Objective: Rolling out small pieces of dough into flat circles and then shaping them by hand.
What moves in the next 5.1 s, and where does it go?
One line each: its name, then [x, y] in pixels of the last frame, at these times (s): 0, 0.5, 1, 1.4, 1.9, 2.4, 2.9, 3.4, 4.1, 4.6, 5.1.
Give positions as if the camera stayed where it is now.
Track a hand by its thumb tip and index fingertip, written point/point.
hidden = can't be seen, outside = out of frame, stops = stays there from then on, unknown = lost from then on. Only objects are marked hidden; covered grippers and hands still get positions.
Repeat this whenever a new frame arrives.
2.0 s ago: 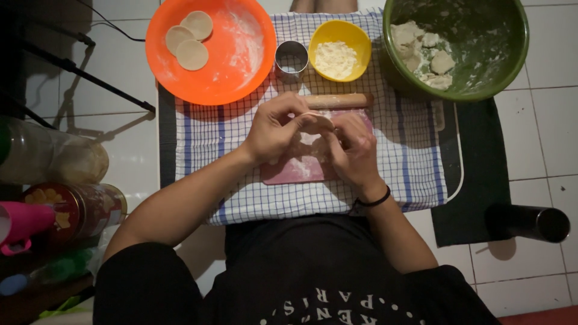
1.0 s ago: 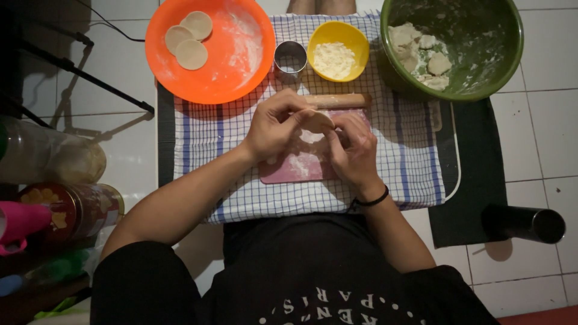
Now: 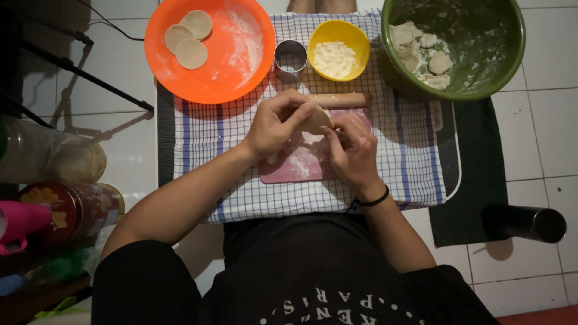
left hand: [313, 108]/[316, 107] [319, 121]/[317, 117] [320, 125]/[316, 116] [318, 123]/[310, 120] [318, 123]/[315, 122] [315, 115]/[316, 113] [312, 110]/[314, 111] [313, 114]/[311, 114] [313, 115]/[313, 116] [321, 125]/[320, 119] [317, 123]/[314, 123]

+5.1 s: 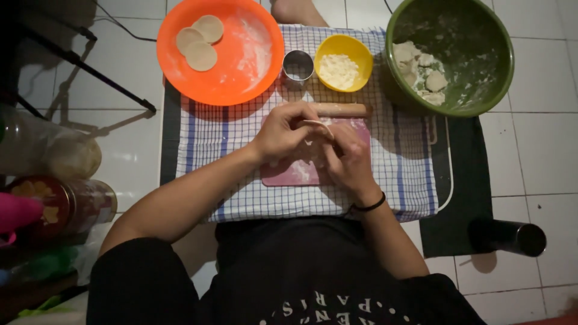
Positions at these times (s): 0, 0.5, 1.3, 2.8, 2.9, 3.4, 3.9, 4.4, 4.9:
left hand: [320, 129]/[317, 128] [316, 128]/[320, 129] [329, 135]/[327, 127] [322, 121]/[314, 125] [323, 121]/[322, 121] [322, 119]/[324, 119] [321, 118]/[326, 118] [320, 120]/[323, 122] [323, 121]/[325, 117]

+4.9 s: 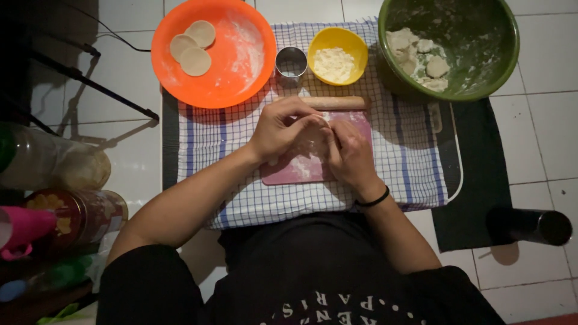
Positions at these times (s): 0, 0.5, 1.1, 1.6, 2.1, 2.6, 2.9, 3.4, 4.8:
left hand: [321, 118]/[323, 115] [321, 117]/[322, 100] [320, 117]/[320, 114] [321, 130]/[319, 128] [322, 132]/[322, 126] [318, 122]/[317, 119] [319, 128]/[316, 125] [322, 131]/[321, 128] [326, 131]/[320, 130]

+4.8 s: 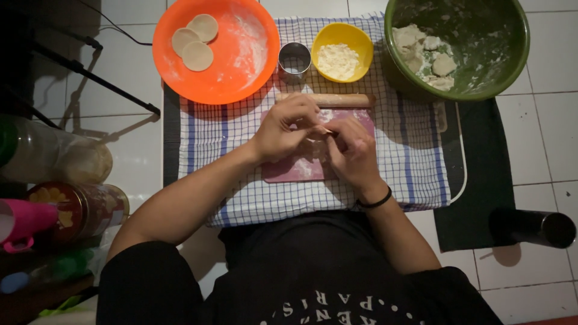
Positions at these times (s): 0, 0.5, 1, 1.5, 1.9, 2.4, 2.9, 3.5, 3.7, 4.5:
flat round dough disc: [318, 132] [319, 130] [307, 118] [367, 103] [383, 119] [314, 125] [312, 128] [313, 123] [313, 124] [319, 128]
left hand: [328, 130]/[322, 129] [326, 127]/[324, 126] [311, 105]/[312, 105] [376, 88]/[377, 89] [395, 111]/[390, 112] [313, 107]/[314, 109] [314, 113]/[315, 116] [316, 122]/[314, 102] [317, 122]/[315, 103] [315, 119]/[319, 111]
right hand: [325, 133]/[321, 131] [325, 133]/[322, 130] [329, 134]/[332, 134] [231, 281]/[223, 292] [245, 291]/[247, 296] [321, 159]/[321, 153] [316, 132]/[329, 124] [319, 122]/[324, 129] [319, 123]/[328, 133] [320, 121]/[333, 136]

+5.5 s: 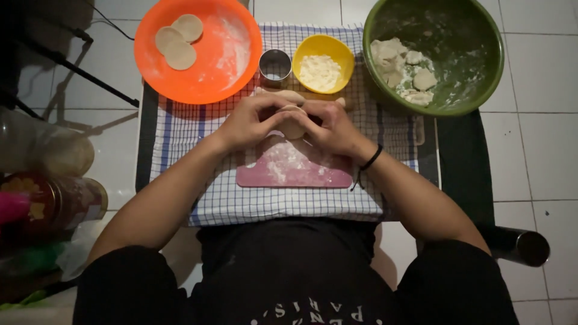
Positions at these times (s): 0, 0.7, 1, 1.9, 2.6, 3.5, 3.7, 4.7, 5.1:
wooden rolling pin: [301, 98] [301, 98] [301, 98] [296, 96] [329, 124] hidden hidden [368, 126] [368, 126]
right hand: [292, 116]/[301, 127] [295, 114]/[299, 121] [297, 117]/[300, 121] [305, 120]/[302, 97] [337, 140]/[338, 127] [324, 94]/[321, 84] [329, 94]/[327, 94] [293, 143]/[301, 137] [293, 123]/[307, 141]

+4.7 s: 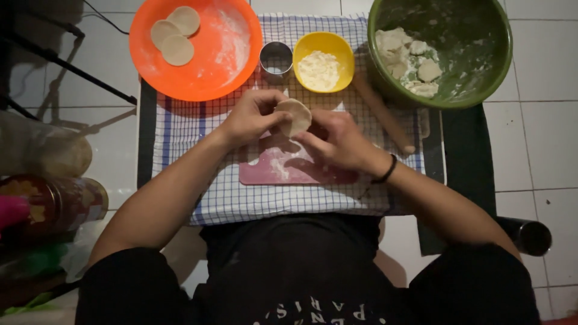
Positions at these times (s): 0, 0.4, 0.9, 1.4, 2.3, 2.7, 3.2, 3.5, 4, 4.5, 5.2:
left hand: [293, 116]/[293, 110] [294, 113]/[293, 103] [296, 121]/[293, 109] [292, 122]/[282, 129] [292, 119]/[290, 124] [295, 122]/[293, 121] [294, 116]/[292, 112] [291, 114]/[290, 114] [293, 111]/[294, 108] [291, 107]/[290, 105] [292, 106]/[287, 110]
right hand: [295, 137]/[303, 131] [294, 117]/[309, 135] [298, 120]/[315, 137] [299, 121]/[318, 139] [295, 135]/[309, 143] [294, 133]/[306, 142] [291, 133]/[301, 140] [289, 137]/[300, 144] [288, 133]/[304, 142] [291, 122]/[303, 133] [293, 113]/[301, 117]

